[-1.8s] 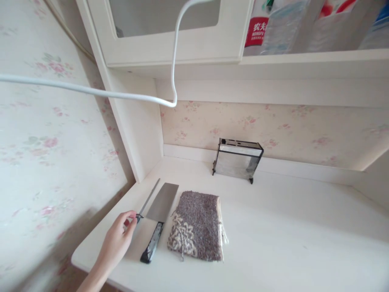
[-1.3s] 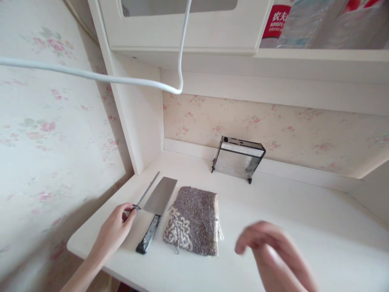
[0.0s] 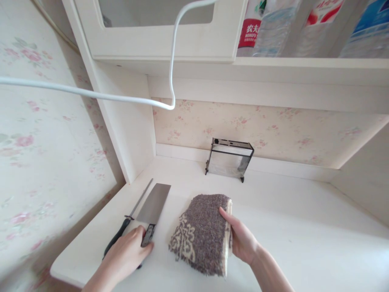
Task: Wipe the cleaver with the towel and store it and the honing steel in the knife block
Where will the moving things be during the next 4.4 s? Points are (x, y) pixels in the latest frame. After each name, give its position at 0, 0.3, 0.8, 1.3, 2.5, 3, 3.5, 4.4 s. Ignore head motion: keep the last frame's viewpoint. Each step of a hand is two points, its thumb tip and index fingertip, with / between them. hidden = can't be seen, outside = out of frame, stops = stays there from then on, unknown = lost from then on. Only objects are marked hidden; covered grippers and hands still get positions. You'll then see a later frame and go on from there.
cleaver with dark handle: (152, 214) (163, 211) (216, 196) (219, 195) (201, 194) (220, 203) (218, 218) (204, 189)
gray-brown patterned towel: (202, 233) (220, 223) (237, 212) (231, 221) (271, 205) (230, 221) (242, 212) hidden
left hand: (149, 241)/(143, 245) (160, 235)/(159, 237) (209, 232)/(210, 219) (216, 242)/(221, 227) (196, 212)/(205, 226) (213, 227)/(216, 247) (213, 225)/(218, 244) (208, 217)/(205, 214)
right hand: (220, 211)/(210, 213) (234, 209)/(223, 209) (261, 207)/(238, 203) (223, 233)/(220, 228) (278, 211)/(269, 206) (229, 220)/(223, 218) (240, 211)/(239, 206) unknown

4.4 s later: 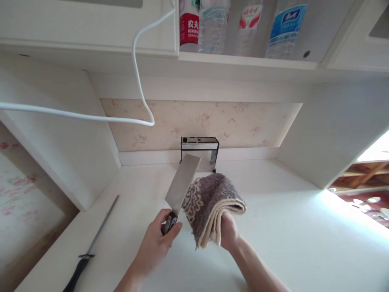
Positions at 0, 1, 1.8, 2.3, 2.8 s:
cleaver with dark handle: (179, 191) (206, 222) (198, 192) (205, 234) (201, 208)
gray-brown patterned towel: hidden (239, 201) (204, 217) (235, 200) (263, 197)
left hand: (181, 223)/(179, 220) (188, 251)/(199, 239) (193, 234)/(196, 246) (194, 247)/(193, 259) (192, 227)/(194, 232)

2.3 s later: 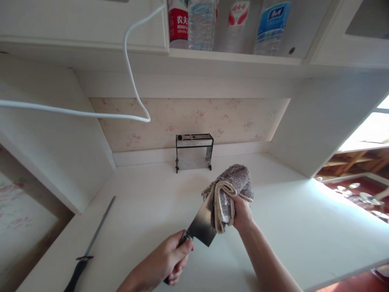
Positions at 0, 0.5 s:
cleaver with dark handle: (201, 227) (197, 203)
gray-brown patterned towel: (229, 193) (255, 188)
left hand: (191, 240)/(191, 251) (189, 221)/(191, 226)
right hand: (224, 190)/(225, 188) (262, 183)/(256, 177)

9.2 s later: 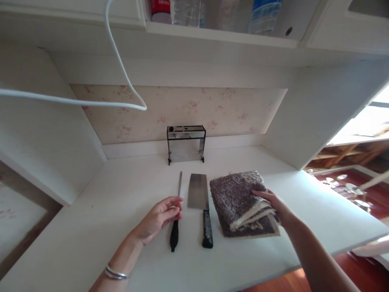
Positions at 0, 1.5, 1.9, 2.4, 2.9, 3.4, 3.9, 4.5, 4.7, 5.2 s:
cleaver with dark handle: (201, 201) (214, 157) (210, 111) (209, 112) (204, 113) (200, 122) stops
black-handled honing steel: (177, 213) (177, 213) (177, 213) (177, 213) (177, 213) (177, 210) (182, 188) (165, 99) (171, 102) (183, 96)
left hand: (179, 210)/(183, 202) (169, 204)/(173, 198) (170, 202)/(175, 199) (170, 202)/(175, 199) (175, 204)/(179, 204) (173, 221)/(181, 221) (180, 189)/(186, 188) (162, 93)/(157, 93) (171, 94)/(166, 93) (187, 88)/(182, 89)

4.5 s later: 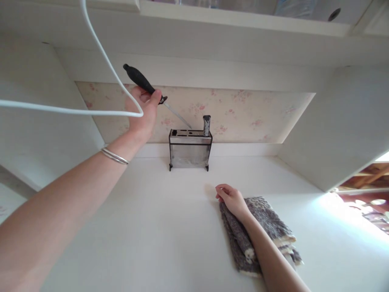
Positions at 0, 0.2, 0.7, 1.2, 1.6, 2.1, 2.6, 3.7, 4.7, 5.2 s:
black-handled honing steel: (162, 100) (171, 104) (188, 97) (190, 123) (192, 123) (253, 131) stops
gray-brown patterned towel: (260, 232) (260, 232) (260, 232) (260, 232) (260, 232) (260, 232) (260, 232) (253, 238) (283, 254) (283, 254)
black and steel knife block: (190, 149) (190, 149) (190, 149) (190, 149) (190, 149) (190, 151) (210, 150) (242, 159) stops
left hand: (161, 93)/(156, 92) (172, 95)/(167, 93) (192, 88)/(187, 89) (195, 127)/(191, 126) (190, 127)/(185, 124) (170, 149)/(171, 143) (189, 153)/(190, 146) (207, 199)/(211, 201) (176, 232)/(182, 231) (173, 233)/(180, 232)
right hand: (218, 188)/(216, 190) (218, 190)/(215, 191) (217, 191)/(215, 193) (217, 191)/(215, 193) (217, 187)/(215, 190) (203, 155)/(210, 146) (230, 156)/(229, 143) (243, 203)/(239, 194) unknown

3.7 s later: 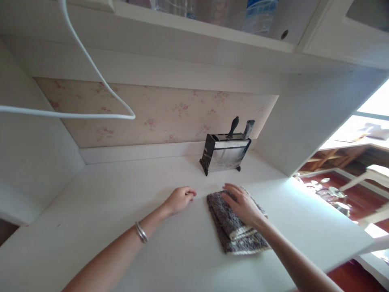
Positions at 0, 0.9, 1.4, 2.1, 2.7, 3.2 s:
gray-brown patterned towel: (236, 222) (256, 229) stops
left hand: (195, 194)/(198, 196) (166, 230)/(172, 228) (164, 231)/(171, 229) (159, 222)/(164, 221) (156, 224)/(162, 223) (157, 226)/(164, 222)

